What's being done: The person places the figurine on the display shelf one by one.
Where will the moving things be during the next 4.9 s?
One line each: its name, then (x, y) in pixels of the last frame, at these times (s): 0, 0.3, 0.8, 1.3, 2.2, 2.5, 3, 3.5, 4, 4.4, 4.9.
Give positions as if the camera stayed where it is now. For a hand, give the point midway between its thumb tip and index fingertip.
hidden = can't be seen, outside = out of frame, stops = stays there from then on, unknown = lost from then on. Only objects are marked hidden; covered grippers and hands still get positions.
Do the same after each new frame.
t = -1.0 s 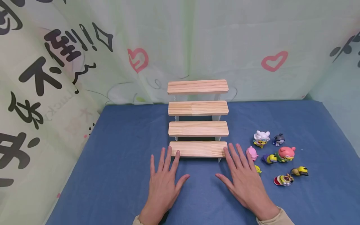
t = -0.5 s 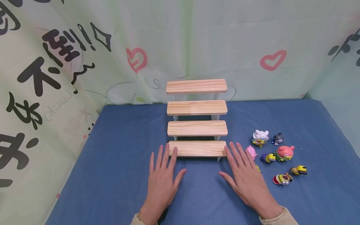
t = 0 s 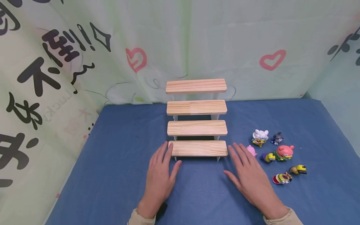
yellow minion figurine: (252, 168) (252, 168) (252, 168) (252, 168) (252, 168) (250, 168) (249, 167) (247, 163) (243, 160) (240, 156) (237, 152)
left hand: (182, 151) (180, 149) (178, 146) stops
right hand: (229, 159) (232, 160) (238, 163) (243, 165) (247, 169) (248, 170) (247, 170) (245, 165) (241, 162) (238, 157) (234, 154)

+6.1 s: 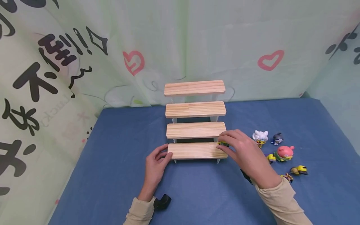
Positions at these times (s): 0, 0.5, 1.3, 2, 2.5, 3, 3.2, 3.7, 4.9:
yellow minion figurine: (224, 144) (215, 135) (207, 123) (201, 112) (197, 103) (193, 95) (190, 92) (185, 86) (184, 82)
right hand: (222, 146) (213, 138) (206, 127) (199, 114) (195, 107) (189, 99) (187, 95) (182, 90) (181, 86)

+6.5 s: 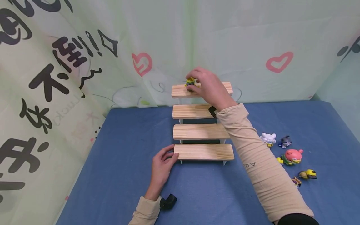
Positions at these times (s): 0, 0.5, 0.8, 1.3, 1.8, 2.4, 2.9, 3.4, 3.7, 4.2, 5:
right hand: (191, 86) (191, 86) (192, 85) (196, 87) (200, 91) (207, 97) (216, 102) (230, 108) (238, 112) (244, 120) (251, 131)

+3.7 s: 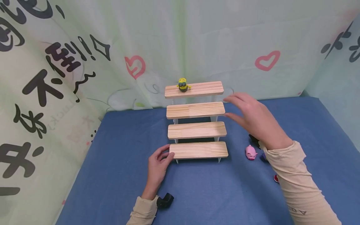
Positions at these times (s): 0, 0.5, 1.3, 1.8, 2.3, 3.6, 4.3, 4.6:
right hand: (229, 110) (235, 117) (242, 128) (245, 134) (247, 138) (248, 149) (250, 153) (250, 153)

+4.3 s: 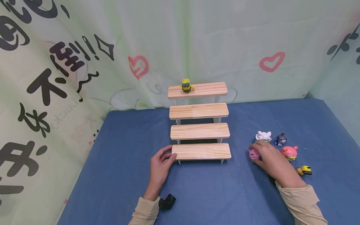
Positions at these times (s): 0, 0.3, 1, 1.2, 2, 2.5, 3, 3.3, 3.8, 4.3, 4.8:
small pink pig figurine: (254, 154) (254, 154) (254, 153) (254, 152) (251, 143) (248, 136) (243, 128) (241, 123) (235, 116) (228, 110) (225, 104)
right hand: (253, 154) (253, 155) (255, 153) (254, 153) (252, 144) (249, 136) (245, 130) (242, 125) (237, 118) (230, 112) (226, 108)

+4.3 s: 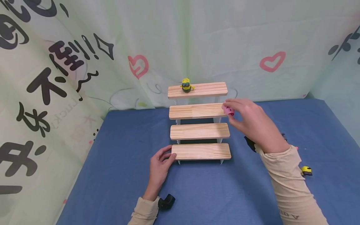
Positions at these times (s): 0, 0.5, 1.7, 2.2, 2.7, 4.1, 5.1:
small pink pig figurine: (228, 110) (225, 105) (213, 91) (210, 91) (210, 89) stops
right hand: (230, 112) (226, 108) (215, 95) (212, 93) (212, 91) (214, 91) (222, 100)

